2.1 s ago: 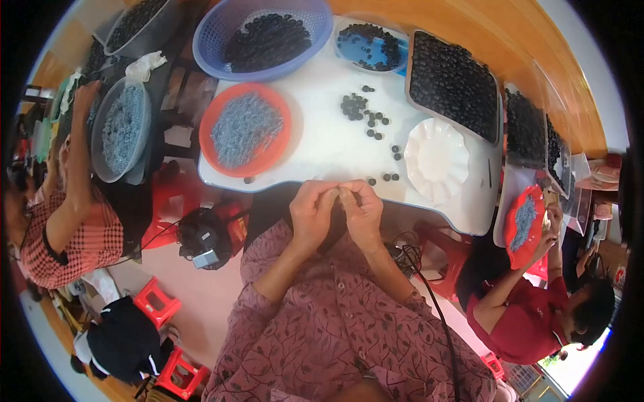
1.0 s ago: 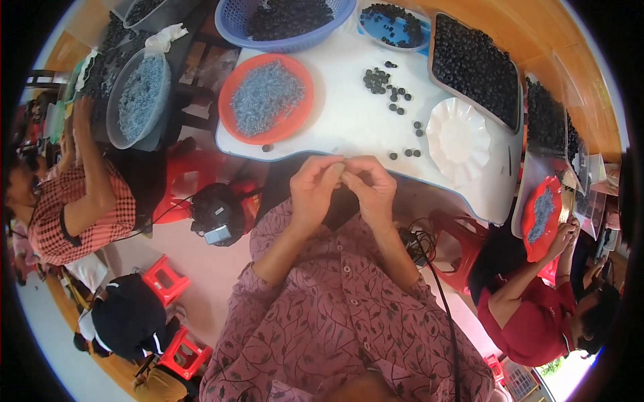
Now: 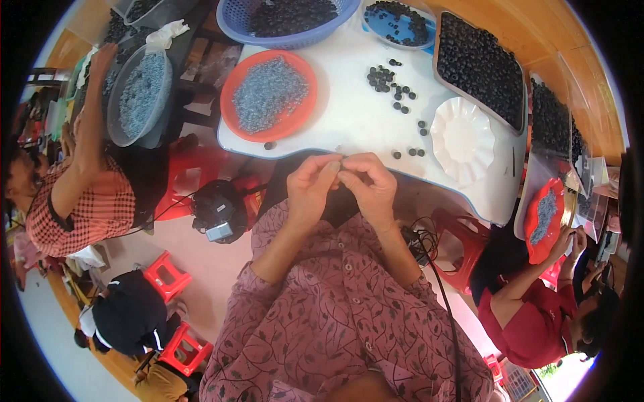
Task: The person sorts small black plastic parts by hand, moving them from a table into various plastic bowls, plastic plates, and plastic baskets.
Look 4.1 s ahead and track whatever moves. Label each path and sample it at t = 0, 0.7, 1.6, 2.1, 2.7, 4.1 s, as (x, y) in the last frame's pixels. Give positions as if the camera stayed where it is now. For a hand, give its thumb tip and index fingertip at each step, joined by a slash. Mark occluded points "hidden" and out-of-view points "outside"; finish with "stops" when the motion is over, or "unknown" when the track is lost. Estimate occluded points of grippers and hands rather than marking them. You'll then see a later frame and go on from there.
left hand: (334, 164)/(339, 158) (341, 172)/(345, 172) (342, 168)/(347, 164) (338, 167)/(341, 161) (338, 172)/(340, 164) (339, 176)/(342, 172)
right hand: (343, 174)/(346, 164) (349, 179)/(356, 177) (354, 172)/(353, 160) (349, 174)/(350, 168) (344, 178)/(349, 168) (347, 181)/(350, 174)

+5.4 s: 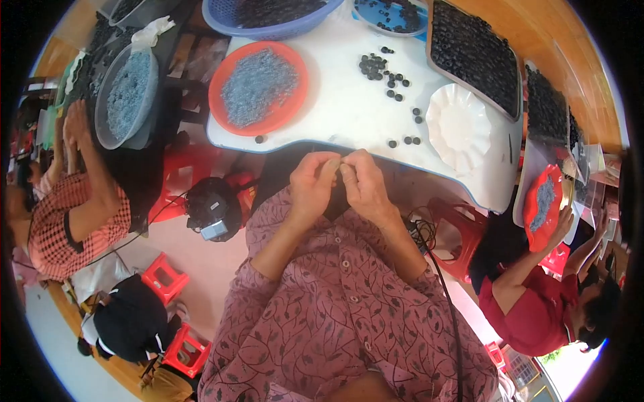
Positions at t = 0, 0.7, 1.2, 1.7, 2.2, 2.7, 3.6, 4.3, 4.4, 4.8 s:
small round black plastic part: (341, 161) hidden hidden hidden (339, 168) (341, 168) hidden hidden hidden (327, 175)
left hand: (335, 163)/(336, 159) (327, 166)/(332, 160) (327, 166)/(329, 161) (332, 168)/(335, 164) (333, 167)/(336, 164) (335, 168)/(339, 163) (326, 177)/(330, 175) (326, 177)/(333, 174) (326, 176)/(332, 174) (322, 171)/(329, 170)
right hand: (344, 166)/(347, 161) (343, 163)/(337, 168) (343, 164)/(339, 169) (343, 170)/(346, 171) (344, 171)/(348, 171) (344, 175)/(346, 166) (331, 184)/(336, 185) (334, 174)/(336, 189) (332, 174)/(334, 189) (331, 181)/(338, 178)

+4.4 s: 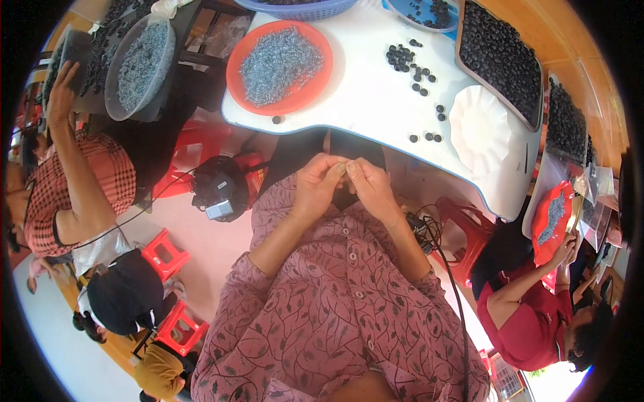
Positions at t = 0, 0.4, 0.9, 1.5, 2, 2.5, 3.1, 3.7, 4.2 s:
left hand: (343, 164)/(349, 162) (339, 159)/(346, 158) (342, 162)/(347, 165) (335, 162)/(338, 156) (335, 163)/(341, 157) (335, 164)/(337, 156) (333, 163)/(337, 159) (335, 162)/(341, 162) (335, 159)/(341, 166)
right hand: (349, 163)/(349, 178) (348, 170)/(355, 167) (345, 173)/(355, 168) (345, 174)/(354, 161) (341, 172)/(350, 165) (340, 174)/(350, 162) (339, 172)/(349, 165) (340, 175)/(350, 167) (340, 175)/(351, 170)

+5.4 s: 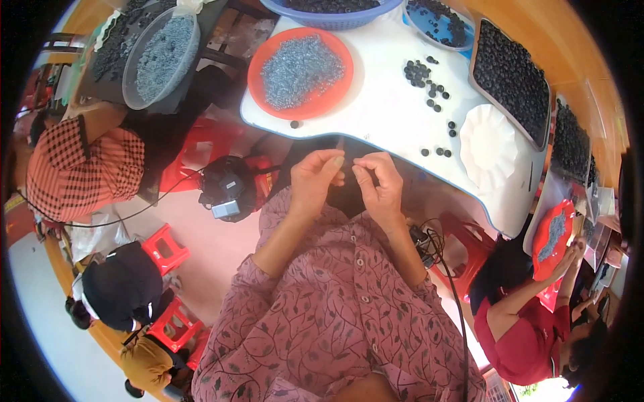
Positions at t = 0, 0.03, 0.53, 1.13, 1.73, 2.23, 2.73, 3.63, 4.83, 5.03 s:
small round black plastic part: (342, 158) (337, 154) (322, 141) (303, 125) stops
small round black plastic part: hidden hidden hidden hidden hidden hidden (395, 135) (383, 148) (384, 155) (382, 160)
left hand: (339, 158)/(345, 154) (334, 155)/(338, 150) (310, 130)/(304, 125) (312, 140)/(304, 136) (396, 120)/(398, 112) (423, 116)/(421, 107) (389, 132)/(399, 126) (371, 146)/(384, 137) (378, 159)/(383, 147) (376, 164)/(381, 157)
right hand: (359, 166)/(360, 162) (359, 164)/(360, 160) (367, 152)/(370, 149) (367, 142)/(371, 133) (387, 157)/(391, 153) (405, 165)/(408, 160) (407, 160)/(413, 153) (400, 157)/(406, 147) (392, 159)/(399, 151) (389, 164)/(394, 156)

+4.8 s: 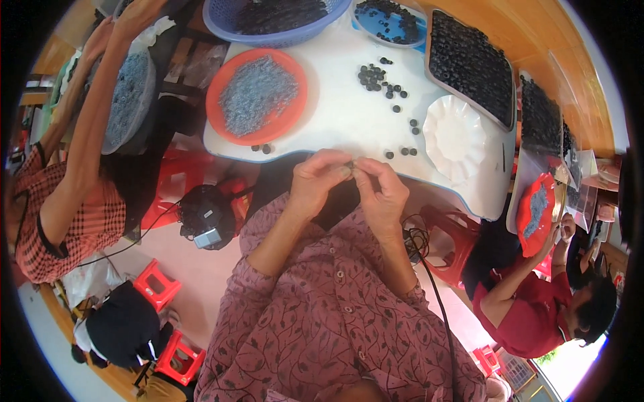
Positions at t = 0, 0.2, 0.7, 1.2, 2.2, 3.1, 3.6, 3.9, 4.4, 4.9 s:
right hand: (358, 169)/(364, 160) (356, 175)/(360, 165) (368, 142)/(369, 134) (388, 89)/(389, 80) (360, 161)/(357, 150) (360, 170)/(361, 160) (358, 170)/(358, 161) (358, 169)/(360, 162) (357, 173)/(359, 166) (353, 176)/(355, 168)

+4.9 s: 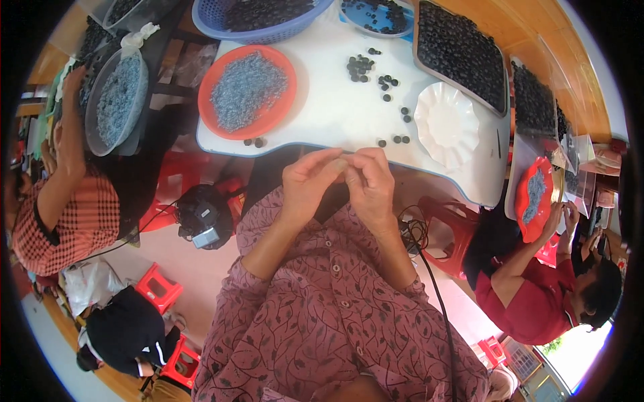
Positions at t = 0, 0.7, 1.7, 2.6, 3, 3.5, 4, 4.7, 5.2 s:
bunch of small black plastic parts: (366, 72) (366, 72) (366, 72) (377, 80) (380, 83) (388, 85) (395, 127) hidden hidden
left hand: (337, 164)/(340, 152) (336, 166)/(338, 153) (282, 60)/(284, 60) (370, 83)/(379, 79) (383, 79)/(385, 59) (392, 94)/(402, 83) (388, 124)/(397, 118) (378, 130)/(387, 121) (377, 130)/(384, 121)
right hand: (347, 167)/(347, 158) (345, 172)/(343, 160) (343, 170)/(341, 162) (350, 166)/(349, 159) (378, 154)/(386, 146) (370, 144)/(406, 131) (374, 142)/(406, 127) (373, 142)/(399, 123) (371, 142)/(398, 124)

